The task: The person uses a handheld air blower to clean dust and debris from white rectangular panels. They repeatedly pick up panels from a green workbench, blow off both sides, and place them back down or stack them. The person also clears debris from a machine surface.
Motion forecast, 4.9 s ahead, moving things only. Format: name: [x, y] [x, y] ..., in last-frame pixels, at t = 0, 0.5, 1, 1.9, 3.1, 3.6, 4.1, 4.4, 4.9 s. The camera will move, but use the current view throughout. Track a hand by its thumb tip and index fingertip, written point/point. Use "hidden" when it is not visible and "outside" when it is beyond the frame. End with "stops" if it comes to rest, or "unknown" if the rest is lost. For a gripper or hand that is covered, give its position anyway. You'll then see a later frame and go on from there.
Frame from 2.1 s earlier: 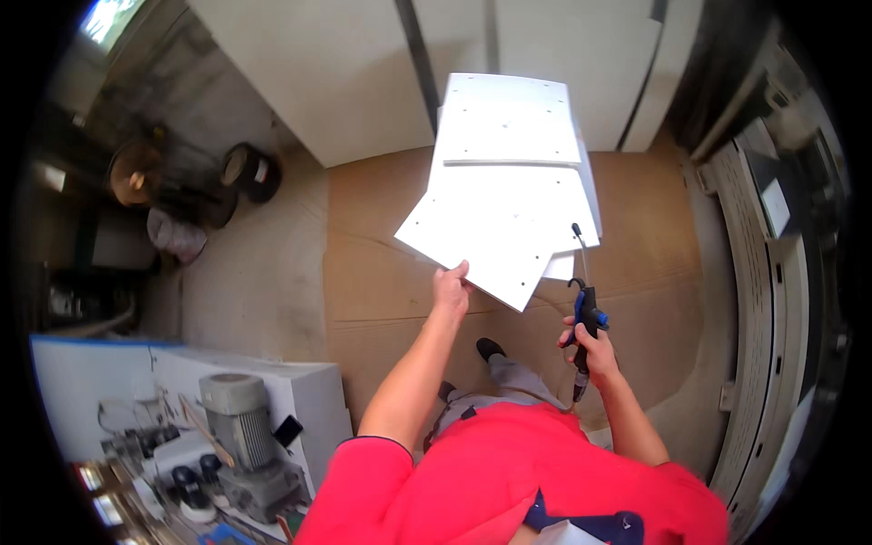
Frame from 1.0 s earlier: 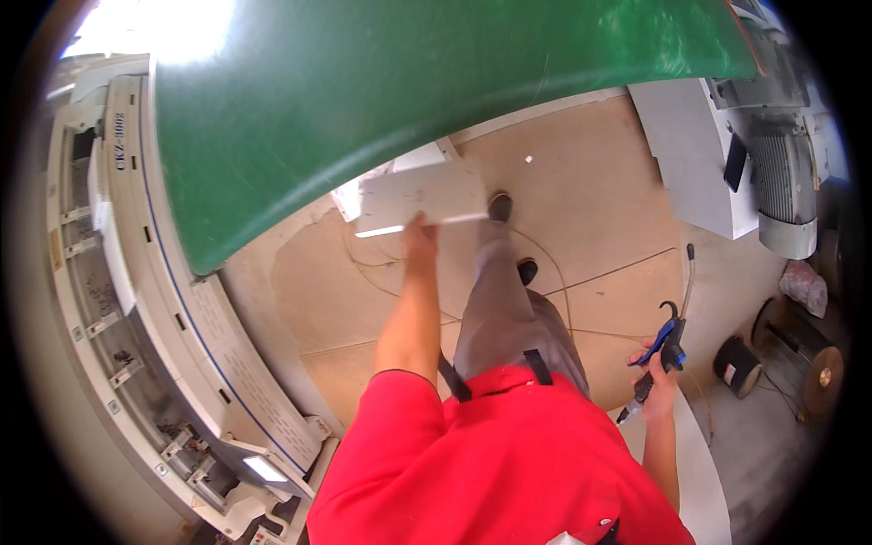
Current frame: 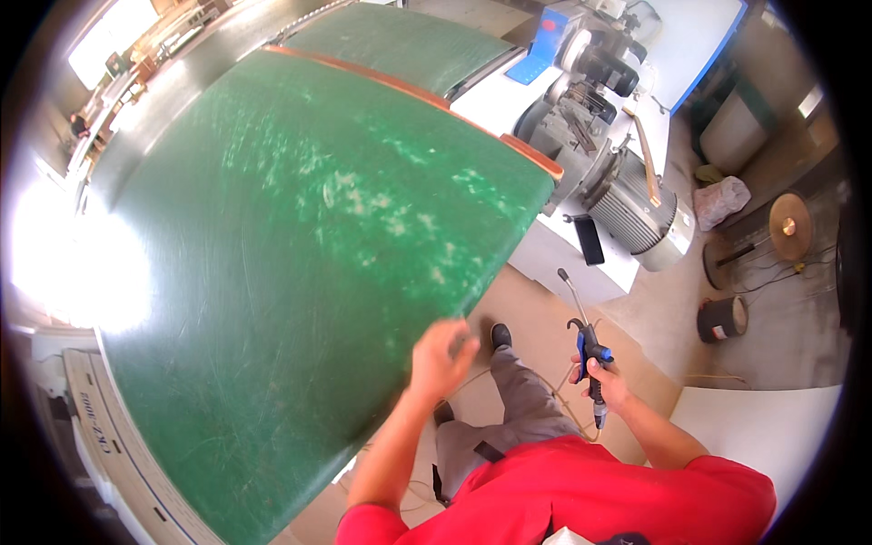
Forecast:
blue and black air blow gun: [591, 352] [594, 195] [557, 217] [531, 362] hidden outside outside outside [507, 388]
long plain white panel with label: [501, 98] [499, 101] [526, 152] [389, 426] outside outside outside stops
left hand: [472, 337]/[463, 321] [467, 137]/[443, 122] [512, 254]/[483, 239] [461, 440]/[443, 424] [491, 527]/outside outside outside outside [397, 502]/[389, 496]
right hand: [589, 351]/[575, 353] [581, 212]/[590, 233] [551, 228]/[552, 234] [538, 355]/[543, 345] [395, 526]/[406, 542] outside outside outside [510, 393]/[494, 397]

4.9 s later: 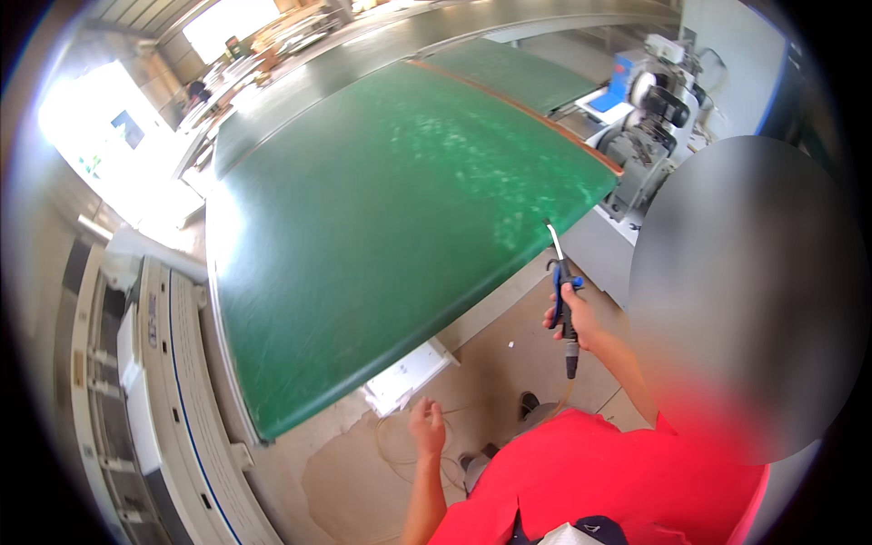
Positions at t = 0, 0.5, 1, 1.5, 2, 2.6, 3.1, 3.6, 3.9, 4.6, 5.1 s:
blue and black air blow gun: [564, 289] [630, 220] [606, 167] [598, 166] [607, 257] [579, 360] [554, 458] [534, 420] [551, 392] [622, 223] [650, 200]
narrow white drilled panel: hidden [584, 96] [565, 103] [566, 114] [546, 203] outside outside outside outside stops
left hand: [438, 407]/[433, 401] [477, 229]/[471, 221] [546, 139]/[534, 124] [554, 169]/[539, 151] [531, 260]/[532, 273] [520, 509]/[529, 476] outside/[620, 536] outside [540, 537]/outside [545, 247]/[536, 240] [560, 121]/[556, 112]
right hand: [566, 286]/[553, 302] [630, 213]/[624, 230] [600, 165]/[605, 180] [593, 167]/[595, 180] [610, 262]/[608, 270] [577, 358]/[573, 356] [564, 458]/[559, 451] [551, 426]/[544, 423] [561, 398]/[569, 388] [622, 226]/[626, 241] [645, 198]/[639, 207]

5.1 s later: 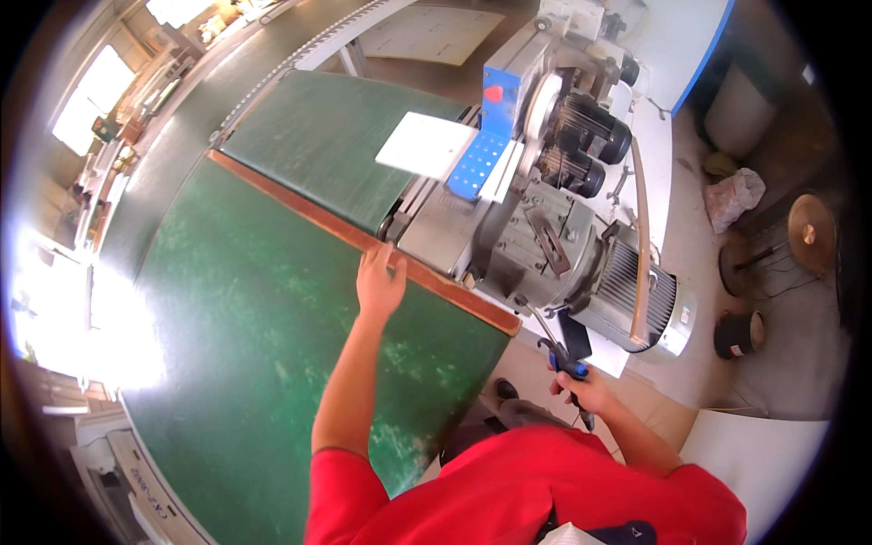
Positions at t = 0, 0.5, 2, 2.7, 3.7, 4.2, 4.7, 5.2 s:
blue and black air blow gun: [567, 364] [575, 344] [528, 427] [498, 490] [415, 536] outside outside [511, 403]
small white grooved panel: [439, 150] [411, 204] outside outside outside outside outside outside
left hand: [402, 262]/[391, 244] [420, 187]/[407, 174] outside outside outside outside outside [448, 503]/[451, 509]
right hand: [558, 374]/[551, 370] [553, 361]/[555, 378] [538, 457]/[503, 443] [517, 509]/[483, 498] [444, 543]/[422, 543] outside outside [504, 416]/[507, 413]

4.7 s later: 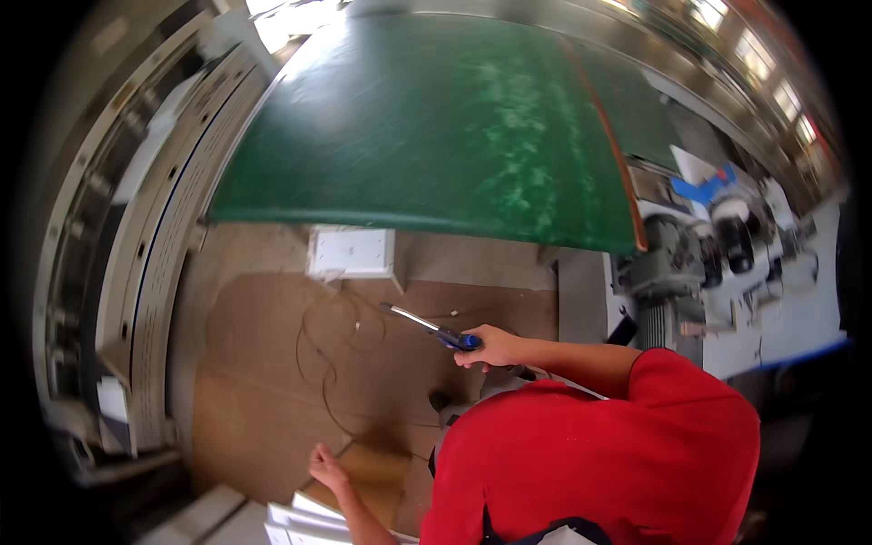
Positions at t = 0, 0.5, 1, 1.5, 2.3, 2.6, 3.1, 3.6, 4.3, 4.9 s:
blue and black air blow gun: [461, 341] [606, 278] [644, 232] [662, 248] [638, 302] [672, 261] [527, 376] [404, 497] [402, 462] [414, 447]
wide white grooved panel: [698, 170] [698, 170] [698, 170] [643, 162] [607, 218] [569, 227] [390, 439] outside outside outside
left hand: [321, 445]/[330, 457] [497, 280]/[487, 288] [600, 173]/[598, 166] [614, 161]/[611, 144] [510, 247]/[495, 260] [458, 273]/[463, 289] [420, 393]/[448, 386] [415, 499]/[443, 494] outside outside
right hand: [460, 356]/[460, 353] [600, 274]/[593, 284] [646, 229]/[644, 242] [645, 245]/[644, 254] [629, 308]/[625, 310] [670, 269]/[649, 260] [539, 377]/[532, 371] [402, 493]/[404, 481] [427, 475]/[414, 470] [425, 459]/[417, 455]

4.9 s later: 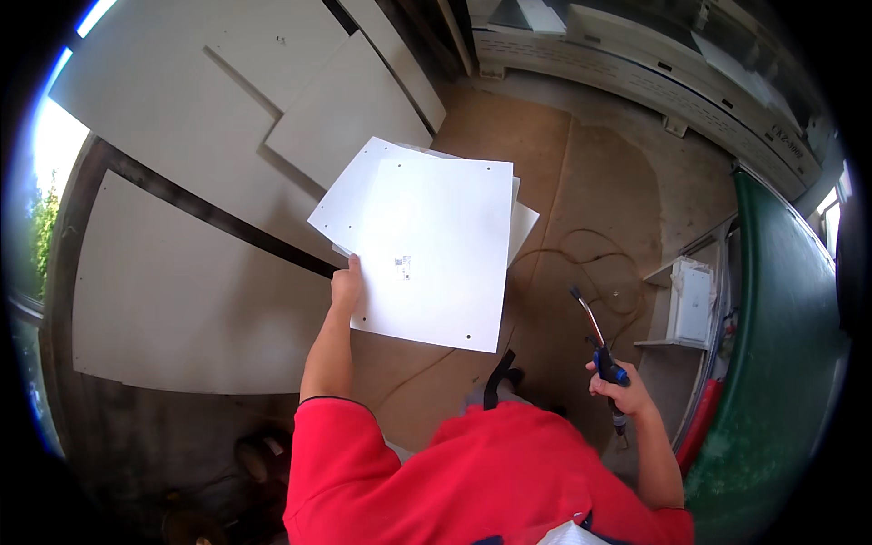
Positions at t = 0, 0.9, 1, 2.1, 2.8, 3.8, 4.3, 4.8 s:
blue and black air blow gun: [609, 371] [633, 454] [631, 462] outside [654, 520] [666, 459] [673, 448] [671, 446]
wide white grooved panel: [431, 252] hidden hidden hidden [457, 231] stops
medium white drilled panel: hidden hidden hidden hidden [733, 492] [691, 300] [702, 285] [705, 290]
left hand: [354, 256]/[356, 277] [597, 370]/[611, 353] [602, 382]/[615, 366] [689, 538]/[704, 531] [696, 435]/[679, 430] [636, 294]/[618, 312] [666, 302]/[654, 314] [638, 338]/[625, 336]
right hand: [596, 379]/[594, 370] [628, 446]/[617, 451] [628, 453]/[617, 457] outside [649, 519]/[648, 516] [661, 461]/[657, 456] [667, 445]/[661, 446] [669, 439]/[660, 443]

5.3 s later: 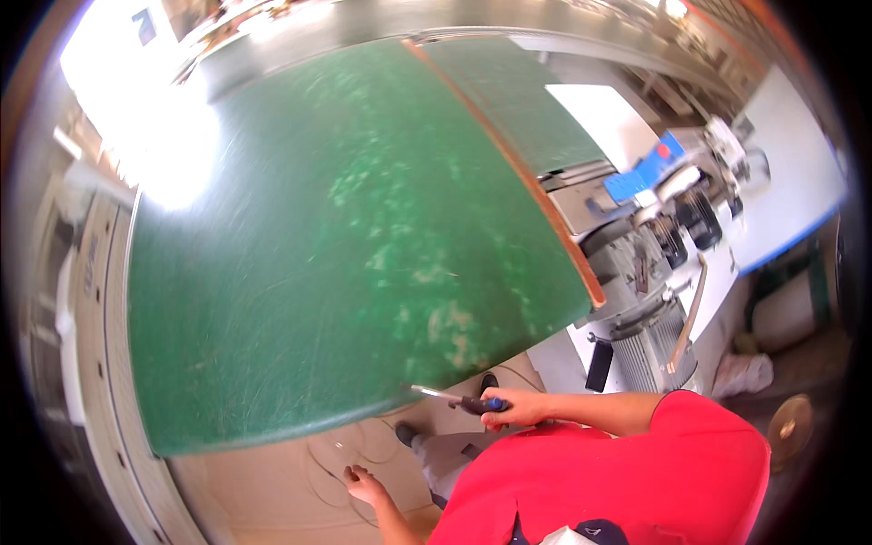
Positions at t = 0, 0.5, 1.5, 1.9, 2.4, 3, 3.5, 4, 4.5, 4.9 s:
blue and black air blow gun: [484, 405] [597, 323] [594, 146] [570, 155] [503, 318] [497, 365] outside outside [518, 542] [683, 428]
large white square panel: [606, 123] [606, 123] [535, 149] [518, 155] [403, 367] outside outside outside outside outside
left hand: [357, 465]/[352, 464] [451, 301]/[442, 294] [505, 240]/[487, 220] [507, 272]/[472, 257] [424, 471]/[415, 475] outside/[395, 538] outside outside outside [663, 466]/[657, 456]
right hand: [485, 419]/[488, 413] [590, 316]/[586, 328] [585, 138]/[587, 149] [559, 149]/[564, 160] [504, 327]/[511, 329] [485, 372]/[470, 377] outside outside outside [681, 443]/[671, 437]

